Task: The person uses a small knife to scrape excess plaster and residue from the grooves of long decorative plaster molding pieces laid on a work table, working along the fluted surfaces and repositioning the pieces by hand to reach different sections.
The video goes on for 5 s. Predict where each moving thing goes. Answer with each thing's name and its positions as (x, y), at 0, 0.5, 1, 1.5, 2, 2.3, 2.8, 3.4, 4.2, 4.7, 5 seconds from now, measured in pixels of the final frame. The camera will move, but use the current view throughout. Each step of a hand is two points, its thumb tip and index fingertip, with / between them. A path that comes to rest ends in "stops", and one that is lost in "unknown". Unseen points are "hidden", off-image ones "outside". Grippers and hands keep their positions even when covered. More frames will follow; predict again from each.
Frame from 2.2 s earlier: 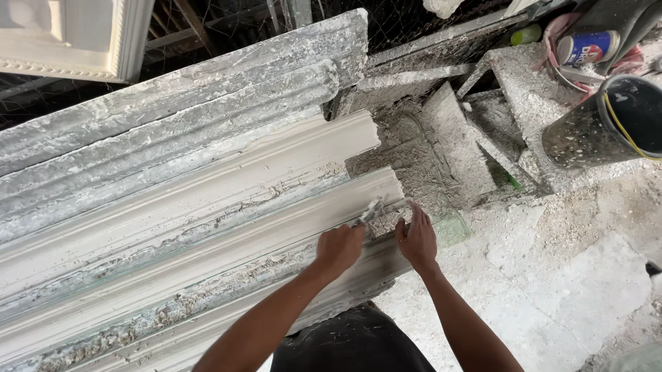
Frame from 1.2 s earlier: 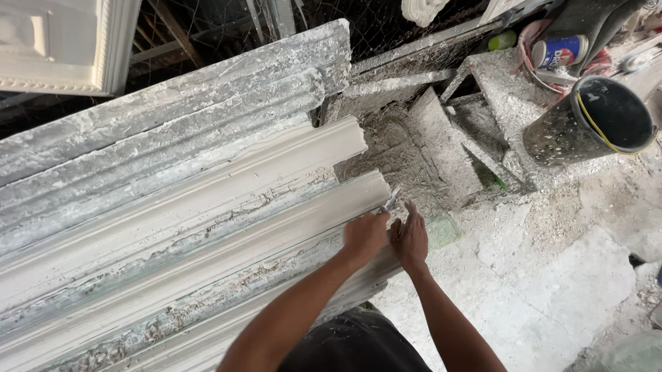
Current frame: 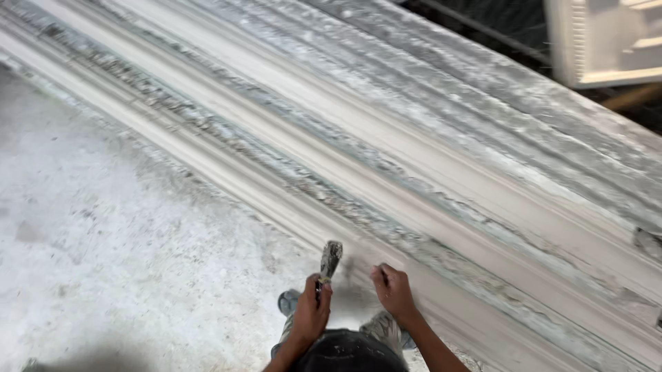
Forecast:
small plaster-covered knife: (326, 271) (214, 233) (153, 149) (126, 69) (129, 56) (81, 34) (70, 28) (52, 12) (92, 42) (109, 45) (124, 53)
left hand: (327, 284)/(322, 275) (219, 236)/(217, 242) (119, 141)/(132, 148) (108, 70)/(110, 54) (126, 67)/(130, 61) (72, 44)/(74, 34) (68, 45)/(70, 36) (26, 10)/outside (75, 42)/(83, 37) (93, 38)/(110, 43) (109, 42)/(125, 47)
right hand: (372, 268)/(377, 279) (232, 251)/(231, 229) (156, 163)/(164, 150) (124, 78)/(131, 65) (126, 60)/(133, 55) (83, 42)/(86, 32) (70, 34)/(76, 28) (46, 22)/(62, 15) (174, 132)/(195, 123) (166, 133)/(184, 122) (162, 132)/(180, 121)

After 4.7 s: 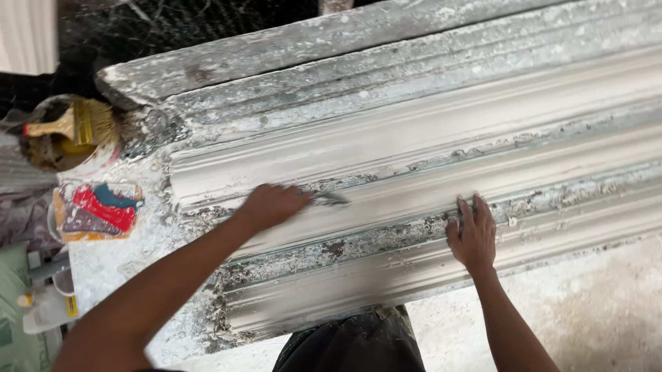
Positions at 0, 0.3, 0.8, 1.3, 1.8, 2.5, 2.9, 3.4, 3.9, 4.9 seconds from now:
small plaster-covered knife: (316, 197) (338, 191) (451, 160) (505, 142) (550, 132) (636, 114) (617, 121) (657, 105) outside outside
left hand: (296, 205)/(310, 195) (315, 195)/(329, 186) (437, 162)/(438, 159) (487, 141)/(493, 136) (532, 131)/(542, 125) (614, 117)/(625, 110) (593, 122)/(605, 114) (633, 106)/(645, 98) outside outside
right hand: (452, 223)/(461, 199) (454, 225)/(461, 201) (440, 222)/(451, 200) (574, 194)/(587, 175) (585, 182)/(596, 164) (612, 176)/(622, 156) outside outside outside outside

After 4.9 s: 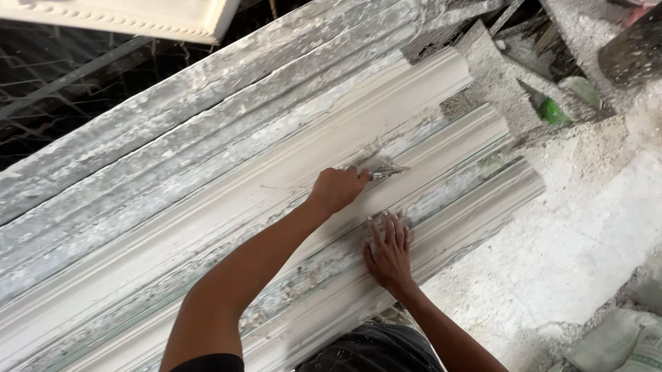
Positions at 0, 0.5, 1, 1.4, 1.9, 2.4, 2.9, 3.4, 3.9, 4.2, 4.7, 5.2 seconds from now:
small plaster-covered knife: (374, 175) (385, 167) (427, 144) (451, 126) (412, 167) (285, 349) outside outside outside outside outside outside
left hand: (353, 184)/(362, 172) (360, 177)/(371, 164) (409, 151)/(412, 142) (438, 131)/(438, 127) (409, 181)/(401, 174) (300, 359)/(280, 351) outside outside outside outside outside outside
right hand: (368, 242)/(376, 218) (463, 172)/(477, 151) (459, 176)/(475, 153) (457, 176)/(473, 154) (465, 169)/(476, 148) (331, 256)/(325, 244) outside outside outside outside outside outside

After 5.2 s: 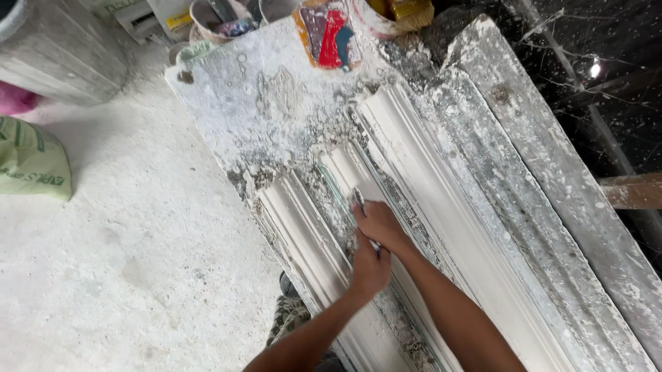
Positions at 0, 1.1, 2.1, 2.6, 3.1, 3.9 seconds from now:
small plaster-covered knife: (364, 215) (339, 184) (351, 312) (343, 230) (331, 180) (352, 222)
left hand: (385, 242)/(360, 219) (354, 211)/(336, 193) (343, 327)/(343, 310) (322, 235)/(332, 225) (311, 176)/(322, 180) (331, 218)/(343, 220)
right hand: (353, 204)/(366, 218) (331, 170)/(340, 186) (381, 315)/(379, 321) (408, 366)/(434, 360) (401, 352)/(427, 355) (401, 351)/(424, 354)

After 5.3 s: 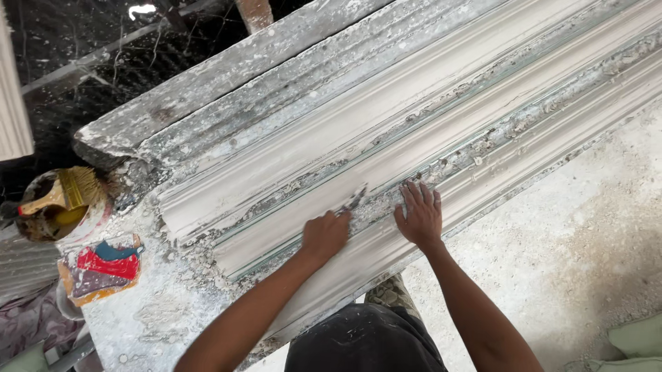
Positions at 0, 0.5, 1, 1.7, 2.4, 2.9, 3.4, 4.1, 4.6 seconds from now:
small plaster-covered knife: (349, 207) (375, 189) (382, 183) (436, 155) (457, 136) (460, 132) (493, 114) (510, 106) (537, 83)
left hand: (341, 226)/(346, 219) (369, 211)/(372, 203) (376, 205)/(376, 195) (433, 176)/(431, 168) (448, 158)/(449, 150) (464, 147)/(461, 138) (486, 135)/(484, 128) (505, 126)/(504, 118) (534, 100)/(528, 97)
right hand: (398, 203)/(404, 184) (405, 205)/(406, 189) (499, 133)/(506, 115) (497, 136)/(507, 118) (500, 139)/(505, 121) (554, 96)/(562, 79) (560, 94)/(565, 79) (561, 94)/(565, 83) (602, 94)/(595, 85)

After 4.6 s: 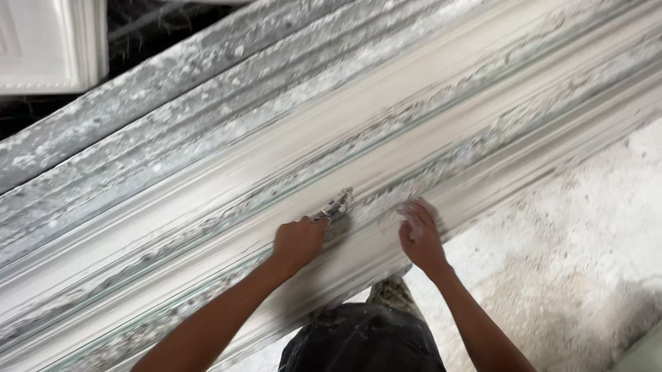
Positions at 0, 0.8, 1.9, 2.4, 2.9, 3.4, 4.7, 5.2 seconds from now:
small plaster-covered knife: (330, 210) (368, 189) (418, 157) (449, 140) (460, 136) (486, 123) (528, 94) (550, 84)
left hand: (319, 232)/(321, 224) (360, 212)/(363, 200) (414, 179)/(411, 173) (442, 164)/(440, 156) (457, 154)/(457, 149) (482, 145)/(478, 138) (525, 114)/(521, 110) (545, 104)/(547, 94)
right hand: (405, 224)/(401, 212) (468, 156)/(475, 141) (483, 162)/(486, 144) (527, 120)/(525, 104) (517, 128)/(521, 104) (517, 124)/(527, 100) (613, 62)/(619, 41) (621, 60)/(625, 40)

